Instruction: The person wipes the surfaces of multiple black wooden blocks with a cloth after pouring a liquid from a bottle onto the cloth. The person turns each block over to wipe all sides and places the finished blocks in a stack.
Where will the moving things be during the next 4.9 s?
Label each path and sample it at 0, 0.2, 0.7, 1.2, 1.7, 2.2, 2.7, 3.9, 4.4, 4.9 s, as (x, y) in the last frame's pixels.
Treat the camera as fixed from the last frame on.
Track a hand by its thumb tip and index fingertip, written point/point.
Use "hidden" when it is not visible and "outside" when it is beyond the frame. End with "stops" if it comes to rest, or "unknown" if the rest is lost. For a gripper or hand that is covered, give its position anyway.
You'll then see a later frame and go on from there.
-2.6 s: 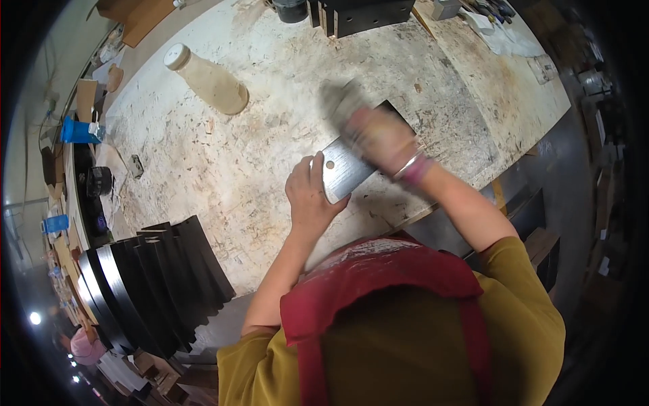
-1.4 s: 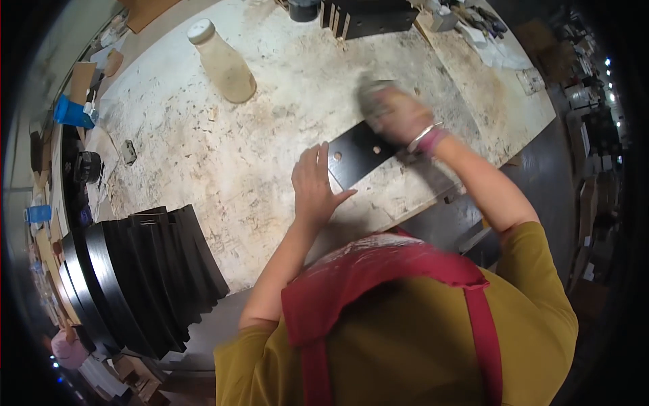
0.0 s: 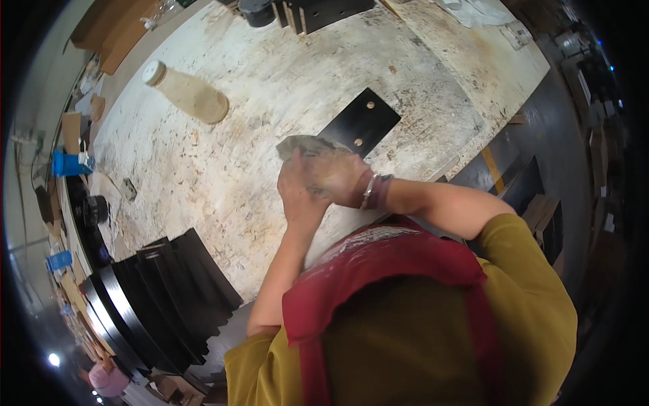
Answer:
dirty gray cloth: (309, 150) (401, 82) (410, 95) (303, 176) (345, 87) (342, 95) (320, 116) (370, 78) (368, 82) (398, 71)
black wooden block with holes: (351, 132) (349, 141) (342, 146) (342, 146) (336, 161) (334, 162) (328, 167) (315, 138) hidden hidden
left hand: (336, 187)/(296, 149) (334, 188)/(301, 149) (321, 154)/(345, 155) (305, 173)/(340, 167) (304, 171)/(348, 171) (298, 171)/(343, 171) (299, 170)/(343, 168) (337, 164)/(306, 139) (156, 317)/(117, 304) (272, 90)/(236, 49)
right hand: (333, 153)/(327, 148) (393, 90)/(391, 78) (395, 116)/(396, 98) (334, 163)/(325, 157) (335, 131)/(326, 117) (345, 120)/(334, 113) (346, 126)/(332, 113) (380, 90)/(374, 70) (372, 99)/(368, 78) (399, 61)/(396, 45)

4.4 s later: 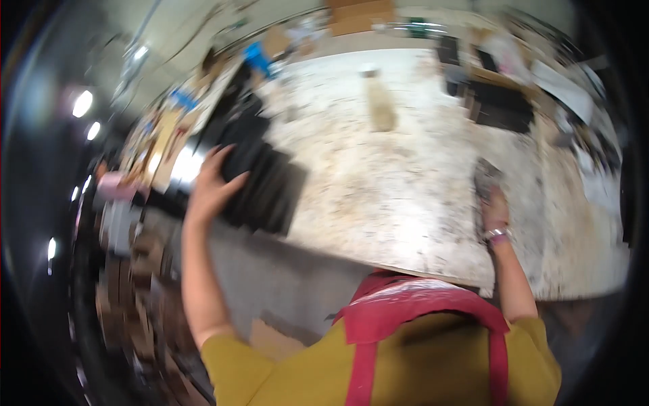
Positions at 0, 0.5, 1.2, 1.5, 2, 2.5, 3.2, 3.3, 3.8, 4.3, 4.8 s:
dirty gray cloth: (486, 188) (508, 192) (514, 184) (490, 188) (484, 193) (486, 201) (483, 228) (510, 235) (480, 198) (485, 195) (507, 217)
black wooden block with holes: hidden hidden hidden hidden (451, 146) (455, 157) (434, 195) (437, 203) (435, 205) (433, 202) (423, 209)
stack of black wooden blocks: (500, 106) (500, 106) (491, 116) (463, 127) (453, 125) stops
left hand: (243, 180)/(231, 151) (417, 136)/(414, 99) (472, 133)/(479, 99) (438, 149)/(450, 112) (432, 171)/(415, 153) (415, 163)/(411, 156) (406, 200)/(402, 196) (406, 209)/(398, 196) (406, 234)/(409, 194) (405, 233)/(408, 191) (410, 214)/(412, 188)
right hand: (480, 202)/(488, 185) (512, 184)/(520, 172) (512, 190)/(520, 179) (489, 187)/(499, 167) (482, 181)/(492, 159) (484, 185)/(493, 163) (483, 208)/(481, 197) (516, 210)/(516, 199) (473, 190)/(471, 182) (479, 190)/(477, 177) (521, 198)/(515, 192)

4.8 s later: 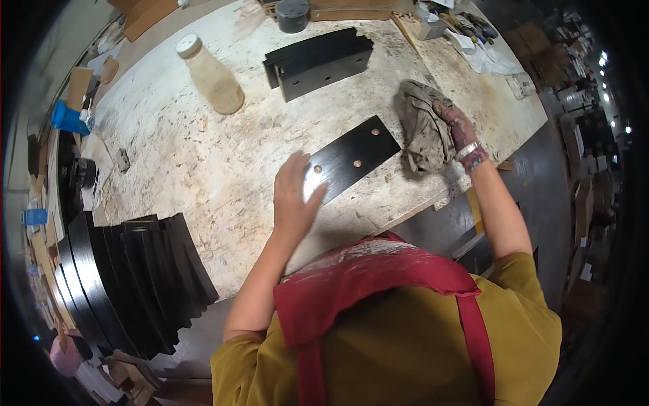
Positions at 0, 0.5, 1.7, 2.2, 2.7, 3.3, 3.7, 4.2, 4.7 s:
dirty gray cloth: (424, 128) (402, 142) (397, 136) (407, 107) (403, 106) (366, 158) (378, 144) (401, 71) (390, 112)
left hand: (323, 184)/(308, 155) (368, 138)/(352, 142) (343, 1)/(336, 9) outside (257, 27)/(259, 31) (360, 137)/(358, 130) (312, 64)/(324, 70) outside (275, 93)/(295, 96)
right hand: (432, 104)/(420, 101) (449, 122)/(436, 107) (449, 152)/(437, 139) (498, 122)/(485, 111) (515, 145)/(510, 133) (440, 139)/(444, 122) (459, 131)/(451, 111) (480, 87)/(438, 15) (449, 114)/(424, 74)

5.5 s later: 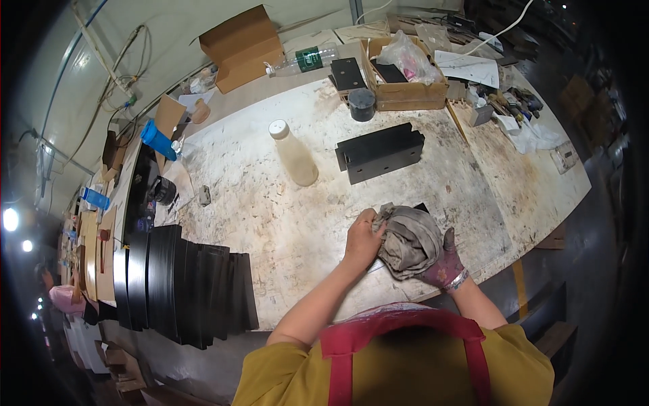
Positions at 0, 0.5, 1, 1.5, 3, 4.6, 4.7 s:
dirty gray cloth: (410, 242) (430, 229) (438, 228) (447, 233) (482, 217) (361, 233) (369, 226)
plastic bottle with white cap: (295, 155) (290, 155) (395, 231) (420, 220) (265, 131) (281, 147) (281, 147)
black wooden block with holes: (390, 249) (390, 249) (390, 249) (390, 249) (390, 249) (399, 231) (392, 239)
left hand: (383, 225)/(375, 220) (304, 166)/(271, 151) (382, 247)/(393, 214) (386, 224)/(419, 200) (284, 141)/(255, 136) (376, 269)/(357, 231) (376, 269)/(357, 231)
right hand: (415, 254)/(406, 230) (451, 238)/(433, 226) (460, 244)/(449, 219) (463, 233)/(448, 222) (504, 231)/(492, 217) (375, 240)/(374, 236) (381, 233)/(380, 229)

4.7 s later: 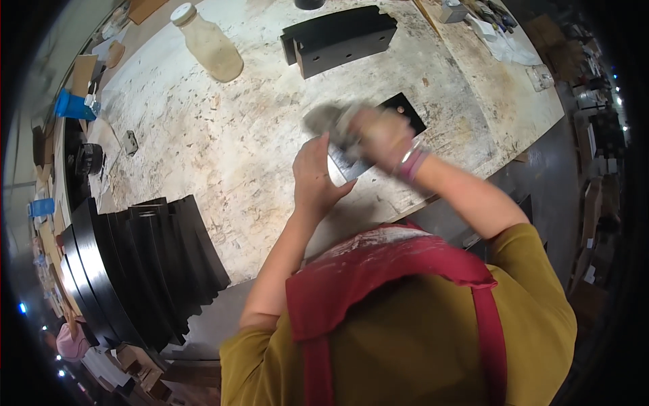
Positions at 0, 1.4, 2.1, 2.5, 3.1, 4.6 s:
dirty gray cloth: (340, 126) (348, 132) (420, 86) (405, 90) (345, 164) (403, 88)
black wooden block with holes: (373, 140) (379, 141) (367, 137) (373, 148) (376, 138) (351, 149)
left hand: (353, 179)/(325, 134) (346, 185)/(323, 134) (326, 152)/(350, 175) (317, 166)/(358, 186) (317, 169)/(356, 189) (322, 180)/(304, 186)
right hand: (356, 133)/(355, 128) (367, 146)/(366, 135) (415, 112)/(412, 95) (400, 108)/(397, 97) (368, 161)/(361, 156) (419, 97)/(419, 80)

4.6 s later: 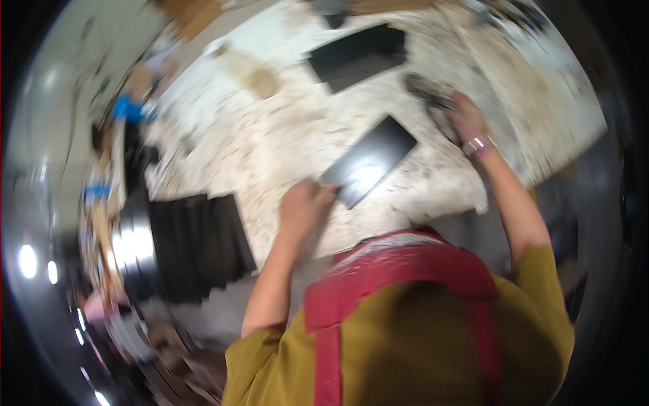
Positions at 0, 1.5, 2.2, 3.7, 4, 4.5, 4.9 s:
dirty gray cloth: (431, 101) (432, 101) (438, 106) (359, 128) (405, 109) (440, 94) (358, 118)
black wooden block with holes: hidden (364, 71) (370, 79) (404, 149) (397, 155) (402, 152) (393, 158)
left hand: (343, 188)/(329, 194) (94, 231)/(83, 218) (344, 91)/(331, 89) (364, 182)/(355, 137) (366, 184)/(357, 140) (367, 183)/(358, 139) (367, 185)/(352, 139)
right hand: (446, 111)/(447, 93) (447, 114)/(449, 97) (451, 117)/(456, 104) (388, 141)/(386, 131) (427, 126)/(425, 115) (446, 110)/(442, 98) (384, 138)/(381, 124)

